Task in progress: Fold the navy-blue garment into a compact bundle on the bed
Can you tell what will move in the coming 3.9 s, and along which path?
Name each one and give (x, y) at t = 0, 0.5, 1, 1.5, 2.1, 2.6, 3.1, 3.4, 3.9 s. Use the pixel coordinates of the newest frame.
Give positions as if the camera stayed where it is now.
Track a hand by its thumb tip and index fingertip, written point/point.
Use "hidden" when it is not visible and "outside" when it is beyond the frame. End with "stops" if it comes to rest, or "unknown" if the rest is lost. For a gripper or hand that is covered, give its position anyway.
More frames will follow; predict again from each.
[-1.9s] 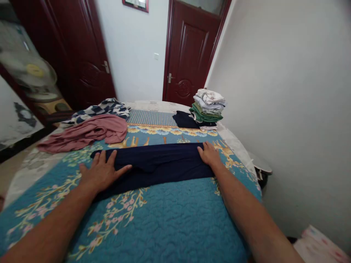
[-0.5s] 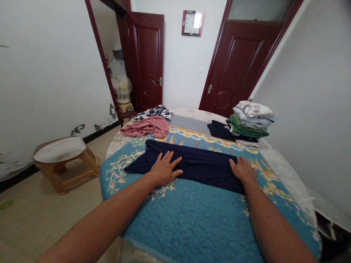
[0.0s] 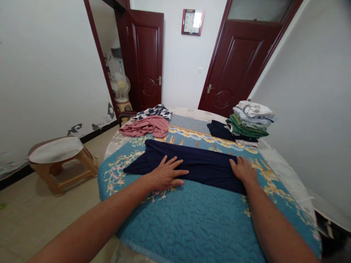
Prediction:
navy-blue garment: (191, 164) (191, 164) (191, 164) (191, 164) (190, 158) (187, 159) (172, 157) stops
left hand: (184, 183)/(189, 171) (185, 165)/(180, 149) stops
right hand: (231, 159)/(236, 157) (202, 160)/(205, 151) (224, 159)/(228, 155) (243, 163)/(249, 167) (240, 162)/(242, 164) (235, 153)/(236, 155) (203, 153)/(205, 153) (198, 154)/(200, 157) (211, 156)/(208, 151)

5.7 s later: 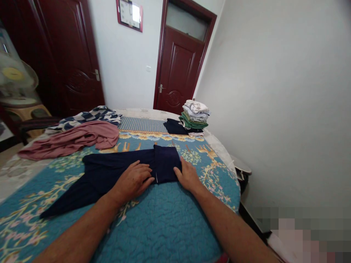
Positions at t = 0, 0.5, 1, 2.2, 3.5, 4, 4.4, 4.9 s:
navy-blue garment: (129, 170) (134, 171) (134, 171) (161, 165) (149, 167) stops
left hand: (152, 178)/(153, 177) (89, 156)/(87, 158) (84, 162)/(84, 165) (122, 157)/(122, 159) (122, 157)/(123, 158) (122, 157)/(123, 159) (136, 161)/(139, 154) (162, 185)/(165, 174)
right hand: (176, 167)/(180, 157) (174, 157)/(178, 163) (175, 155)/(176, 154) (196, 149)/(198, 153) (158, 158)/(161, 155) (154, 168)/(157, 164) (172, 157)/(167, 156) (161, 156)/(165, 149)

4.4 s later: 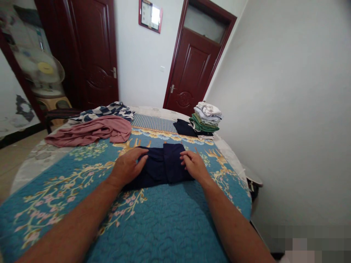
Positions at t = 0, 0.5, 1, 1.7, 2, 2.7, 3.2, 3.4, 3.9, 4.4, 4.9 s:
left hand: (148, 157)/(150, 151) (170, 185)/(173, 174) (170, 189)/(174, 179) (168, 186)/(173, 178) (170, 177)/(172, 170) (170, 149)/(166, 144) (176, 155)/(173, 147) (177, 171)/(172, 156) (170, 178)/(170, 160) (170, 179)/(166, 161) (165, 174)/(162, 160)
right hand: (182, 158)/(177, 156) (170, 155)/(175, 149) (172, 147)/(177, 145) (180, 157)/(183, 152) (179, 168)/(185, 157) (178, 170)/(184, 158) (179, 171)/(184, 159) (180, 171)/(184, 159) (183, 156)/(185, 148) (182, 150)/(184, 147) (186, 157)/(187, 159)

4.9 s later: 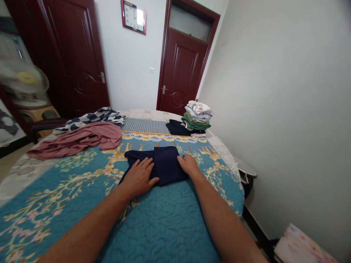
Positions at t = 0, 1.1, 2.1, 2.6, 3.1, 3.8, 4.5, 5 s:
navy-blue garment: (154, 167) (137, 172) (134, 170) (135, 169) (137, 167) (136, 170) stops
left hand: (157, 177)/(155, 163) (121, 155)/(123, 158) unknown
right hand: (179, 157)/(181, 159) (145, 152)/(148, 154) (139, 193)/(135, 182) (134, 191)/(132, 188) (134, 191)/(132, 186) (143, 181)/(144, 167) (135, 163)/(142, 153) (139, 155)/(146, 147)

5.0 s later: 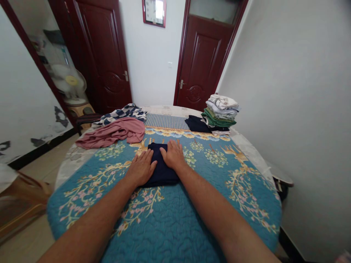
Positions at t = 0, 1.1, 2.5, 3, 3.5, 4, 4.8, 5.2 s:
navy-blue garment: (159, 164) (159, 164) (159, 164) (159, 164) (159, 159) (171, 152) (179, 160) (179, 161)
left hand: (156, 162)/(154, 151) (158, 148)/(154, 142) (158, 175)/(159, 157) (162, 187)/(162, 165) (148, 174)/(156, 159) (165, 146)/(165, 146) (176, 155)/(177, 147) (176, 158)/(171, 149)
right hand: (161, 149)/(168, 142) (159, 178)/(167, 159) (165, 172)/(167, 157) (173, 163)/(172, 153) (170, 173)/(164, 156) (193, 145)/(189, 143) (184, 154)/(182, 145) (178, 158)/(181, 149)

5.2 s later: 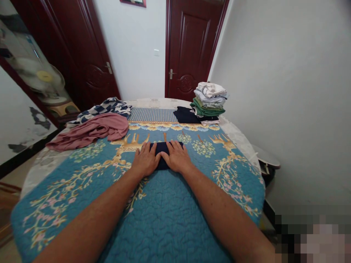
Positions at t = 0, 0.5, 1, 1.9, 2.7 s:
left hand: (160, 153)/(156, 144) (150, 154)/(146, 147) (137, 151)/(139, 151) (143, 156)/(143, 149) (138, 150)/(140, 149)
right hand: (161, 153)/(166, 143) (171, 158)/(177, 145) (193, 149)/(191, 147) (177, 145)/(176, 146) (174, 155)/(172, 149)

